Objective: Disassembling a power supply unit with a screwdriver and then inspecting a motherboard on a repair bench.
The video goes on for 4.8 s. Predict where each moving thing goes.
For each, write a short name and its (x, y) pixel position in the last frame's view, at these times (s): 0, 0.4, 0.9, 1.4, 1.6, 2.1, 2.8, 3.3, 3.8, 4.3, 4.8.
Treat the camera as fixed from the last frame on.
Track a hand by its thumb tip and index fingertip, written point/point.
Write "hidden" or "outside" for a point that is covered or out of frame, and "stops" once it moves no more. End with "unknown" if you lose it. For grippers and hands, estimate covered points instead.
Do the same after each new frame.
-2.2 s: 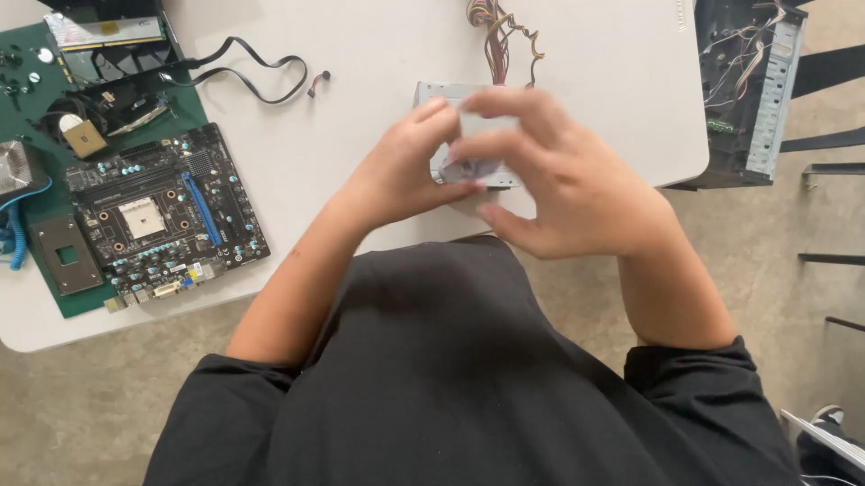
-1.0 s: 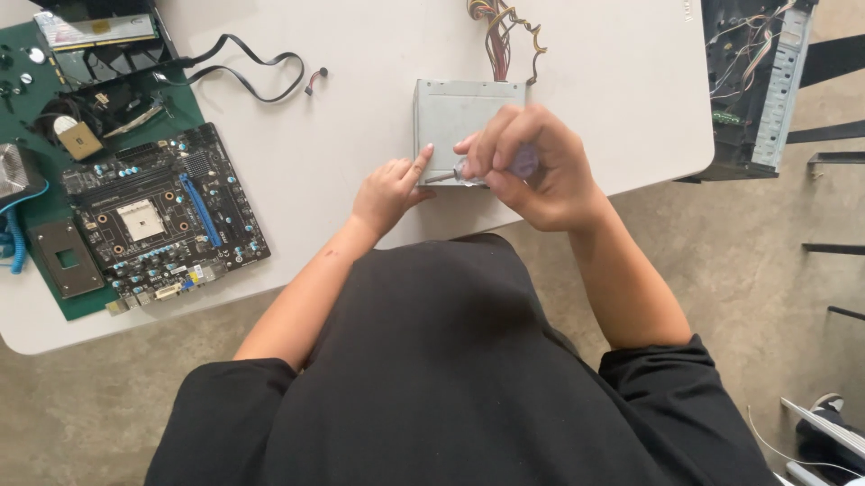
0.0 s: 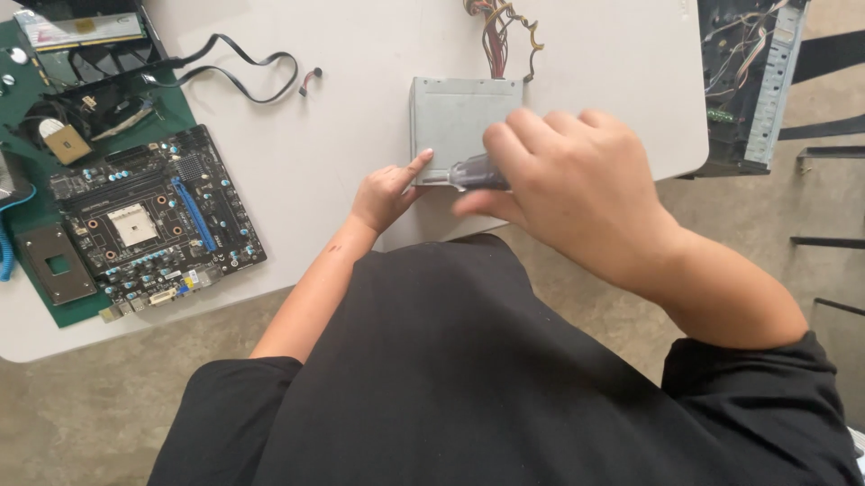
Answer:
screwdriver with clear and black handle: (473, 174) (473, 171) (467, 174) (464, 174) (466, 178) (460, 189) (457, 167) (455, 169) (465, 174) (469, 184) (459, 174)
left hand: (426, 181)/(428, 153) (420, 180)/(428, 152) (418, 181)/(429, 152) (423, 180)/(429, 151) (423, 181)/(429, 151) (426, 180)/(428, 149) (456, 196)/(470, 129) (478, 195)/(481, 142) (478, 194)/(491, 146) (482, 212)/(480, 182) (469, 190)/(467, 157)
right hand: (447, 212)/(527, 168) (456, 206)/(503, 146) (565, 184)/(494, 183) (444, 195)/(515, 167) (549, 189)/(482, 182) (437, 195)/(512, 192) (512, 169)/(492, 160) (501, 182)/(491, 177) (525, 181)/(490, 185) (517, 204)/(454, 202) (433, 202)/(500, 163)

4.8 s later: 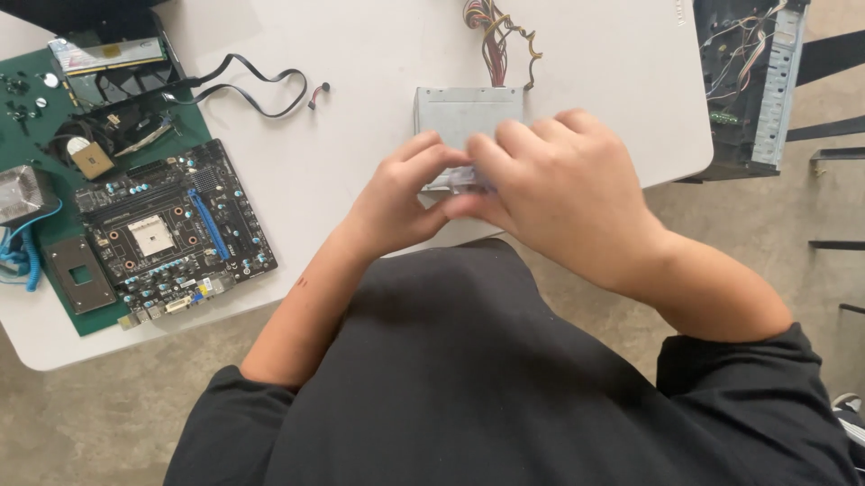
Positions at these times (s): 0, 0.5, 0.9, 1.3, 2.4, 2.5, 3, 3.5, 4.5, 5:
screwdriver with clear and black handle: (464, 180) (459, 186) (459, 194) (469, 185) (589, 182) (585, 184) (582, 183) (586, 184) (586, 180) (645, 181)
left hand: (473, 195)/(471, 164) (473, 204)/(479, 172) (453, 213)/(469, 182) (432, 167)/(437, 145) (367, 180)/(374, 174) (375, 182)/(383, 176) (410, 170)/(404, 165) (422, 178)/(429, 174) (422, 178)/(426, 176) (452, 198)/(460, 173)
right hand: (438, 207)/(502, 168) (519, 180)/(474, 187) (495, 186)/(462, 196) (453, 194)/(443, 185) (700, 178)/(701, 156) (696, 177)/(693, 156) (703, 185)/(698, 162) (713, 190)/(709, 166) (709, 183)/(700, 160) (771, 181)/(763, 164)

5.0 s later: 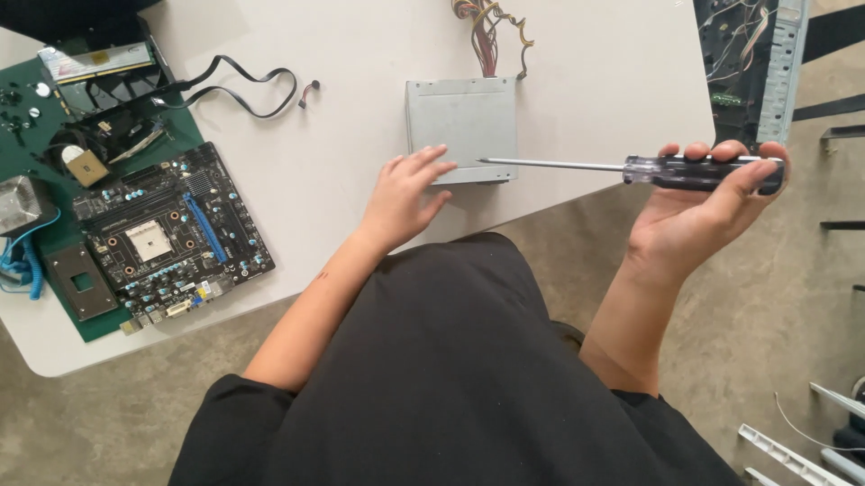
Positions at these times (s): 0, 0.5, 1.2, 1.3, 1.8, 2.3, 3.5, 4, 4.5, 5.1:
screwdriver with clear and black handle: (638, 170) (623, 182) (581, 158) (580, 161) (585, 153) (582, 149) (593, 159) (589, 156) (585, 157) (580, 172)
left hand: (446, 194)/(453, 168) (466, 194)/(494, 181) (480, 202)/(491, 186) (499, 196)/(518, 160) (575, 161)/(606, 137) (572, 157)/(609, 130) (612, 174)/(620, 114) (592, 167)/(605, 140) (579, 167)/(606, 142) (560, 188)/(608, 152)
right hand: (767, 166)/(759, 149) (703, 173)/(713, 161) (588, 161)/(647, 120) (572, 152)/(655, 148) (647, 168)/(633, 132) (647, 166)/(623, 136) (583, 176)/(653, 107) (604, 204)/(616, 120) (642, 195)/(622, 145) (578, 185)/(630, 149)

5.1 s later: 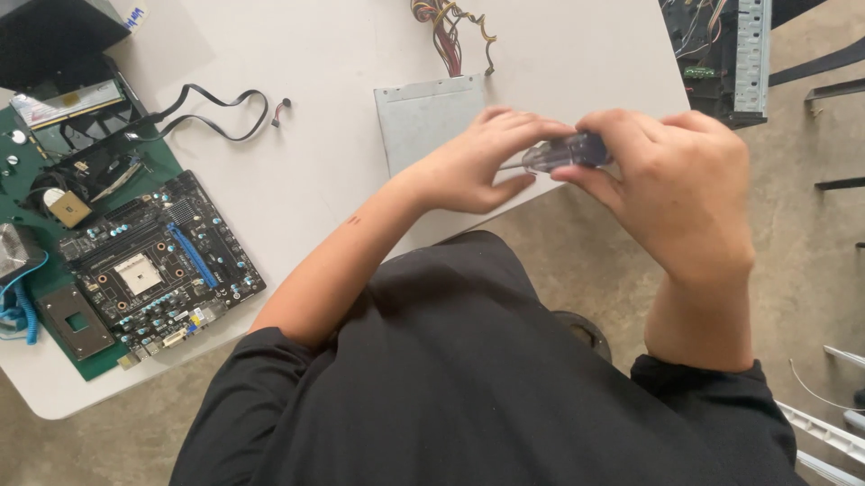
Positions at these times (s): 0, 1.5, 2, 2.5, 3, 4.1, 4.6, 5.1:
screwdriver with clear and black handle: (546, 158) (543, 157) (544, 156) (530, 166) (647, 125) (553, 160) (552, 161) (532, 163)
left hand: (531, 176)/(573, 135) (452, 189)/(470, 124) (452, 189)/(471, 122) (449, 189)/(472, 124) (433, 195)/(448, 124) (425, 151)/(404, 108) (428, 150)/(409, 103) (421, 168)/(379, 143)
right hand: (546, 172)/(592, 131) (529, 169)/(534, 164) (526, 164)/(530, 150) (501, 150)/(506, 157) (775, 116)/(755, 112) (587, 167)/(600, 179) (585, 163)/(598, 178) (546, 178)/(569, 186)

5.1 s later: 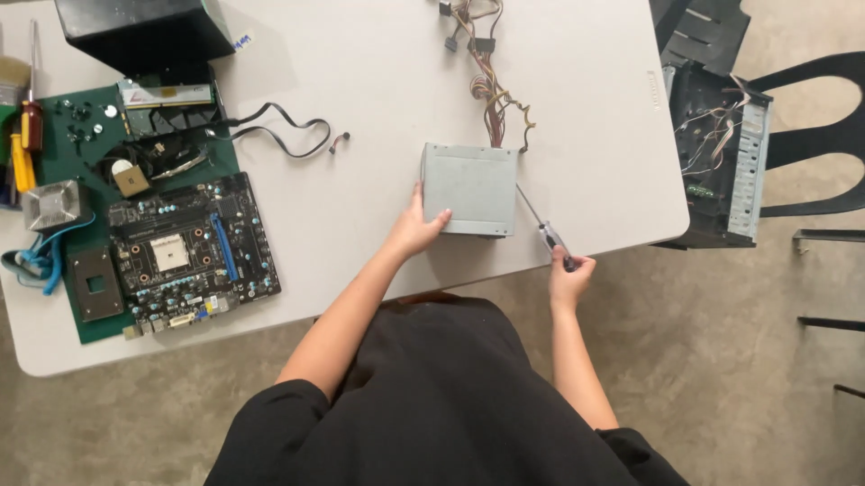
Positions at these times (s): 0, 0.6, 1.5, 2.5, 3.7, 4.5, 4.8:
grey power supply unit with cables: (468, 190) (468, 186) (504, 55) (574, 17) stops
screwdriver with clear and black handle: (546, 231) (536, 219) (606, 190) (612, 190) (445, 180) (453, 190) (451, 189)
left hand: (451, 210)/(417, 182) (439, 190)/(426, 158) (470, 10)/(454, 8) outside (154, 248)/(158, 237) (173, 275)/(159, 259) (172, 275)/(142, 261)
right hand: (556, 246)/(575, 258) (525, 249)/(546, 249) (613, 226)/(624, 193) (619, 221)/(620, 183) (449, 202)/(458, 177) stops

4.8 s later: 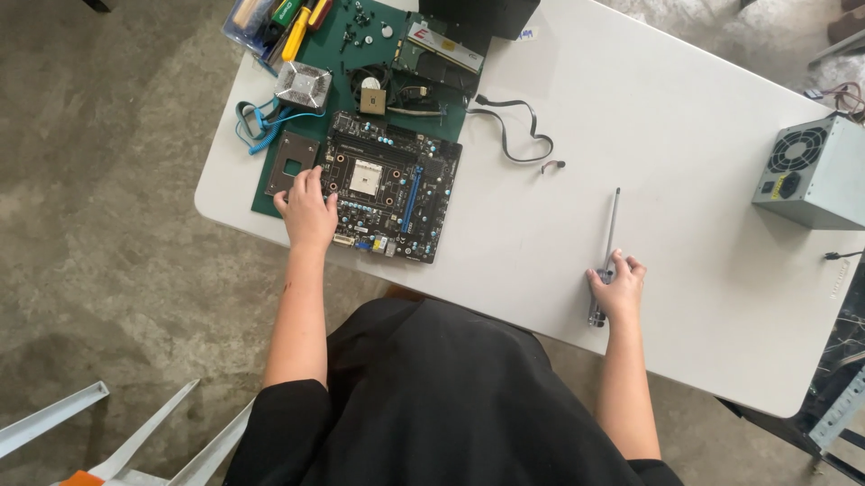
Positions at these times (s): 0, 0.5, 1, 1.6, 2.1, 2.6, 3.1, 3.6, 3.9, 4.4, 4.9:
square CPU chip: (373, 101) (373, 101) (365, 100) (356, 189) (364, 175) (370, 174) (370, 176) (370, 177) (371, 177) (372, 177) hidden
left hand: (333, 195)/(319, 169) (363, 133)/(350, 103) (379, 112)/(354, 94) (366, 204)/(344, 177) (365, 190)/(364, 159) (370, 191)/(369, 160) (359, 189)/(363, 162) (359, 189)/(363, 163) (360, 189)/(365, 163) (351, 181)/(378, 168) (374, 168)/(377, 177)
right hand: (588, 271)/(615, 251) (586, 272)/(613, 249) (584, 272)/(610, 249) (590, 269)/(625, 244) (450, 255)/(486, 222) stops

